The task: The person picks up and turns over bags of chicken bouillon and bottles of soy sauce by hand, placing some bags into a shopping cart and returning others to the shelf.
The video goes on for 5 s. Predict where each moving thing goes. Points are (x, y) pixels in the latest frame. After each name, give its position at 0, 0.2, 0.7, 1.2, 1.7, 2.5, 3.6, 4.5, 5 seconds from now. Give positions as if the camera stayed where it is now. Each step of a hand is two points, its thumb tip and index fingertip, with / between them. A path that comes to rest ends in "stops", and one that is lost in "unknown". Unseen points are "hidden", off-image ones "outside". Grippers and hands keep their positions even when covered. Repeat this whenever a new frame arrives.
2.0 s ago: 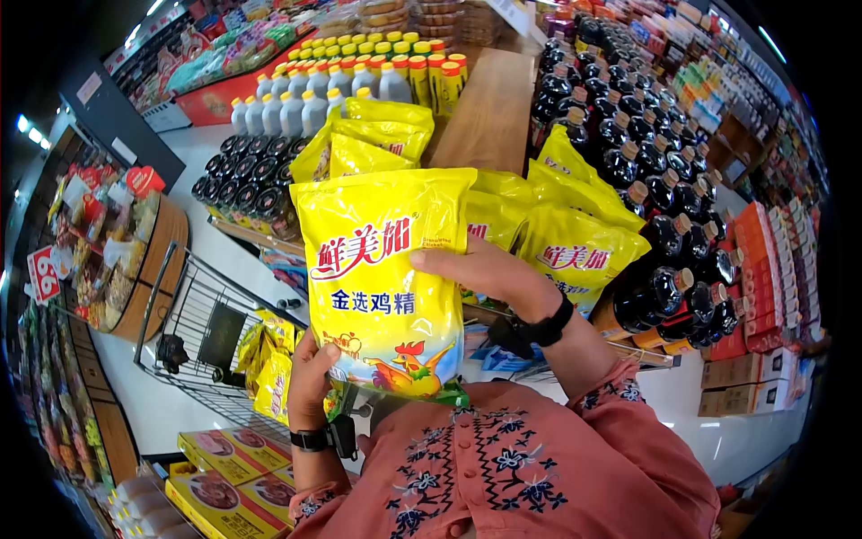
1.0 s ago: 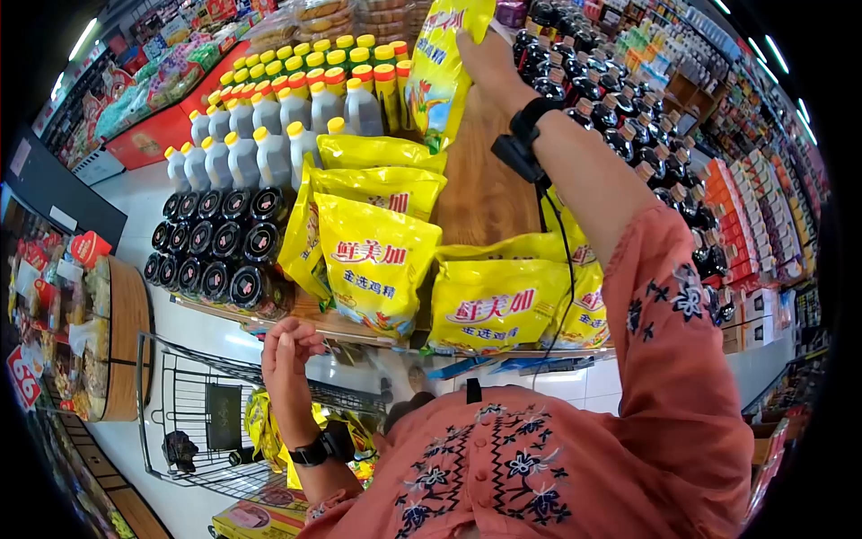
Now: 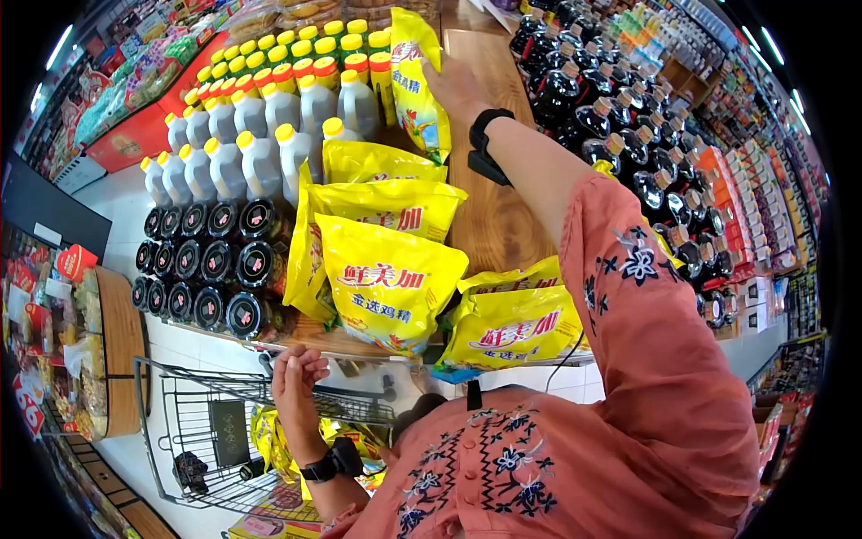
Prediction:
yellow chicken bouillon bag: (419, 86) (408, 84) (415, 95) (428, 105) (443, 120) hidden hidden hidden hidden
yellow chicken bouillon bag: (333, 489) (333, 489) (333, 489) (333, 489) (333, 489) (333, 489) (336, 483) (333, 492) (324, 524)
left hand: (290, 358)/(300, 347) (297, 359)/(308, 349) (305, 361)/(315, 352) (320, 361)/(329, 352) (330, 367)/(339, 359) (372, 411)/(378, 398) (351, 495)/(358, 496) (348, 498)/(347, 490) (324, 532)/(321, 516)
right hand: (421, 61)/(428, 60) (412, 52)/(413, 44) (423, 87)/(429, 79) (431, 120)/(434, 124) (451, 133)/(451, 137) (692, 418)/(623, 401) (402, 464)/(403, 465) (368, 472)/(372, 473) (332, 495)/(335, 493)

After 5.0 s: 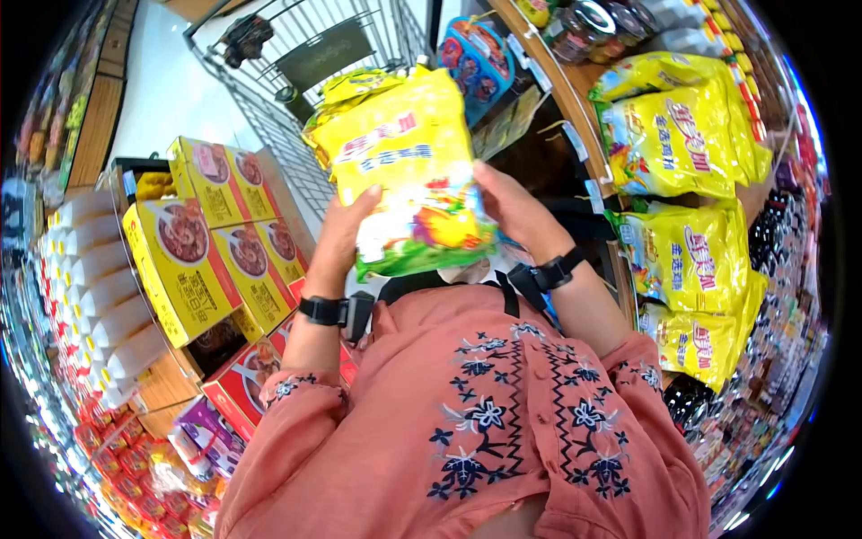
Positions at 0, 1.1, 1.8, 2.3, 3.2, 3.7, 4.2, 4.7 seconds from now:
yellow chicken bouillon bag: (407, 178) (501, 192) (498, 186) (522, 175) (570, 178) (731, 272) (801, 310) (812, 185)
yellow chicken bouillon bag: hidden (369, 173) (369, 173) (374, 175) (389, 151) (389, 151) hidden hidden
yellow chicken bouillon bag: (734, 125) (734, 125) (734, 125) (734, 125) (734, 125) (734, 125) (736, 136) (737, 147)
left hand: (377, 187)/(383, 175) (483, 189)/(487, 178) (465, 183)/(479, 181) (365, 186)/(359, 185) (499, 172)/(503, 159) (664, 229)/(662, 193) (800, 211)/(791, 184) (738, 130)/(745, 129)
right hand: (477, 164)/(451, 171) (557, 198)/(535, 180) (554, 192)/(537, 171) (572, 189)/(561, 170) (592, 198)/(576, 174) (740, 297)/(719, 262) (806, 328)/(806, 301) unknown

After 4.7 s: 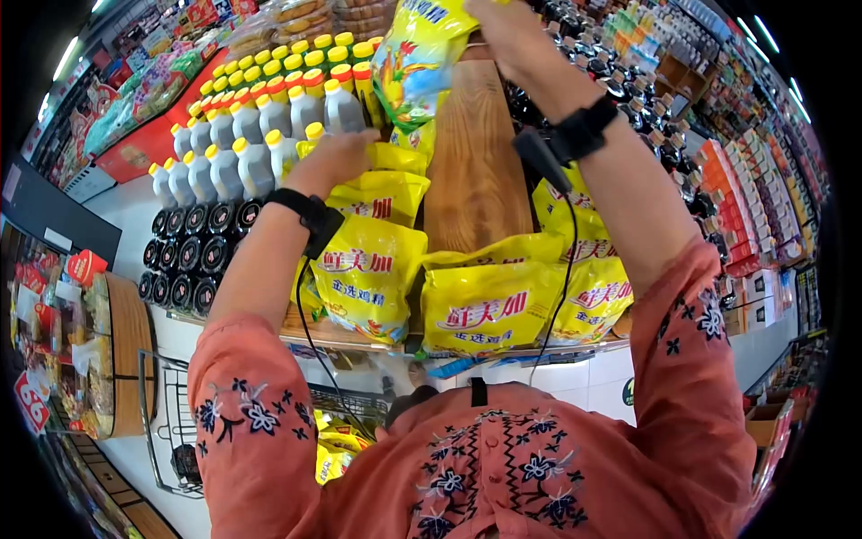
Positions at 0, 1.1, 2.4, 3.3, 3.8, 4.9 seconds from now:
yellow chicken bouillon bag: (423, 51) (382, 129) (374, 114) (391, 105) stops
yellow chicken bouillon bag: (391, 160) (374, 180) (363, 184) (385, 161) (383, 159) (368, 158)
left hand: (366, 160)/(372, 137) (350, 194)/(355, 191) (351, 200)/(357, 196) (355, 143)/(360, 143) (358, 137)/(359, 129) (352, 182)/(346, 173)
right hand: (461, 6)/(450, 9) (394, 96)/(398, 91) (370, 70)/(370, 76) (433, 126)/(420, 122) (424, 119)/(419, 116) (425, 179)/(436, 182)

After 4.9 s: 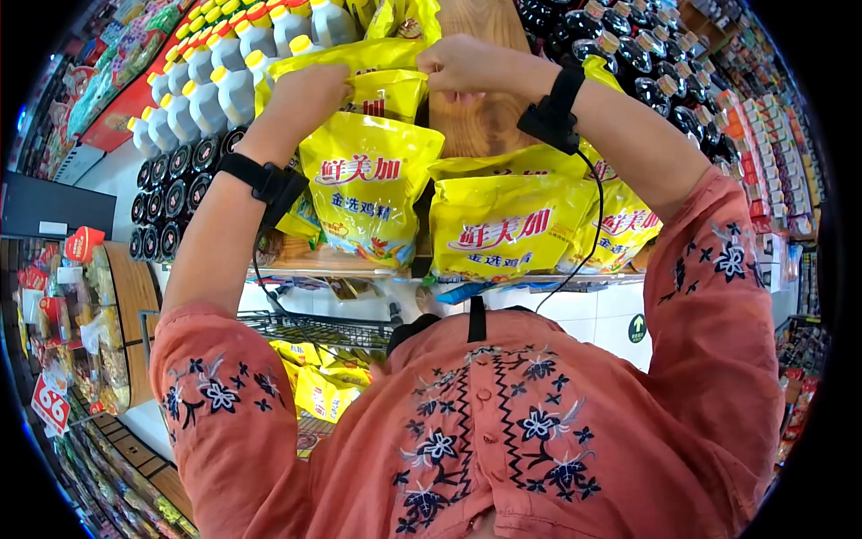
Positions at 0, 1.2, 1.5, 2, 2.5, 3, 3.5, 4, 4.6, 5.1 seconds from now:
yellow chicken bouillon bag: hidden hidden hidden hidden (331, 414) (331, 414) (329, 403) (330, 397) (320, 406) (384, 452)
yellow chicken bouillon bag: (368, 186) (349, 194) (351, 184) (357, 191) (357, 199) stops
yellow chicken bouillon bag: (380, 98) (345, 114) (345, 114) (345, 114) (345, 114) (345, 114) (345, 114) (345, 114) (345, 114) hidden
yellow chicken bouillon bag: (361, 58) (342, 71) (342, 71) (342, 71) (342, 71) (342, 71) (342, 71) (342, 71) (342, 71) hidden
left hand: (344, 91)/(337, 82) (360, 244)/(347, 238) (383, 247)/(369, 245) (383, 258)/(367, 259) (405, 351)/(397, 352) (357, 423)/(363, 424) (330, 419)/(336, 422) (334, 413)/(350, 416) (327, 421)/(326, 416) (370, 486)/(362, 459)
right hand: (430, 81)/(443, 85) (416, 136)/(419, 133) (412, 140)/(409, 137) (442, 131)/(437, 114) (460, 366)/(450, 364) (443, 366)/(433, 360) (399, 384)/(397, 382) (410, 389)/(409, 387) (432, 388)/(429, 382) (456, 467)/(425, 431)

